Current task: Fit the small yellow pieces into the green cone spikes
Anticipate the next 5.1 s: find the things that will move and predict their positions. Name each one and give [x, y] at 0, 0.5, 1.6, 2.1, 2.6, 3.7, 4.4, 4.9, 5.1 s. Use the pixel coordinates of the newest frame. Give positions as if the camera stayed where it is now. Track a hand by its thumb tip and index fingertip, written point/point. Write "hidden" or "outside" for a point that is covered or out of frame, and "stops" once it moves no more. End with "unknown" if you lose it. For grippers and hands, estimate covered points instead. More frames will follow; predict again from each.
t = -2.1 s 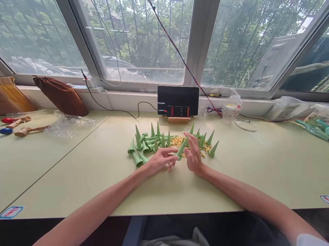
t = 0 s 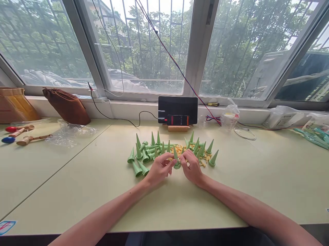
green cone spike: [176, 160] [176, 160] [175, 159] [175, 160] [174, 162] [175, 150] [175, 153] stops
left hand: [177, 161]/[176, 163] [177, 160]/[177, 161] [177, 160]/[177, 163] [176, 159]/[173, 165] [174, 159]/[172, 166] [177, 159]/[177, 159] [177, 162]/[177, 155] [176, 161]/[179, 154] [176, 161]/[177, 152]
right hand: [182, 156]/[183, 164] [181, 157]/[183, 164] [181, 157]/[183, 164] [181, 159]/[182, 165] [180, 163]/[177, 165] [183, 157]/[179, 157] [182, 156]/[181, 160] stops

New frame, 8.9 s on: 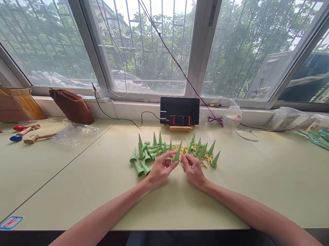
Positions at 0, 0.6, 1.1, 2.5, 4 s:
left hand: [178, 162]/[178, 153] [177, 162]/[179, 153] [178, 162]/[179, 152] [179, 160]/[178, 153] [180, 164]/[184, 157]
right hand: [183, 156]/[184, 165] [182, 155]/[185, 164] [181, 157]/[183, 166] [182, 158]/[183, 166] [179, 164]/[183, 170]

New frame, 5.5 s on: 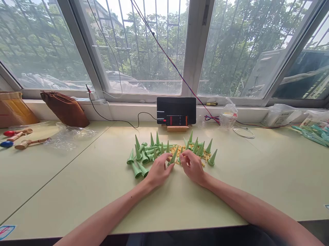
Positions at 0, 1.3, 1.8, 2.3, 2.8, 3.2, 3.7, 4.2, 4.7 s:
green cone spike: [173, 158] [181, 156] [182, 154] stops
left hand: [174, 163]/[174, 157] [174, 163]/[167, 172] [175, 164]/[174, 162] [175, 165]/[174, 167] [175, 166]/[175, 168] [175, 166]/[175, 169] [175, 165]/[175, 166] [174, 161]/[174, 166] [173, 158]/[172, 165]
right hand: [181, 156]/[182, 160] [180, 154]/[185, 161] [182, 164]/[184, 167] [183, 166]/[184, 169] [182, 165]/[184, 169] [184, 165]/[185, 168] [178, 165]/[176, 165] [178, 164]/[175, 160] [177, 163]/[176, 160]

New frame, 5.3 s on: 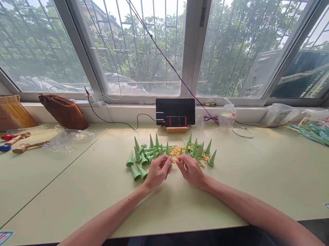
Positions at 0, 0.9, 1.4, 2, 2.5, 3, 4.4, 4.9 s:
green cone spike: [169, 167] [169, 161] [168, 156] [165, 154] [166, 154] [167, 155] [169, 158] [170, 158]
left hand: [172, 158]/[171, 166] [171, 159]/[169, 154] [172, 161]/[170, 161] [168, 157]/[165, 158] [170, 157]/[167, 157] [170, 157]/[170, 156] [172, 159]/[171, 158] [172, 160]/[171, 159]
right hand: [178, 163]/[177, 163] [181, 158]/[180, 158] [180, 158]/[180, 157] [179, 158]/[180, 158] [178, 161]/[178, 159] [176, 162]/[175, 160] [175, 163]/[175, 163] [176, 161]/[180, 169]

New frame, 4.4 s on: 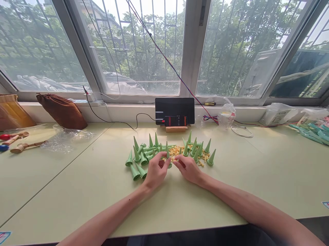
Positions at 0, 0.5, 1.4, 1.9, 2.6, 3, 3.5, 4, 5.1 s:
right hand: [175, 162]/[175, 163] [175, 161]/[180, 168] [173, 165]/[182, 169] [173, 167]/[178, 172] [174, 164]/[173, 160] [173, 164]/[174, 165] [173, 164]/[182, 170] [174, 165]/[182, 172] [174, 165]/[174, 166]

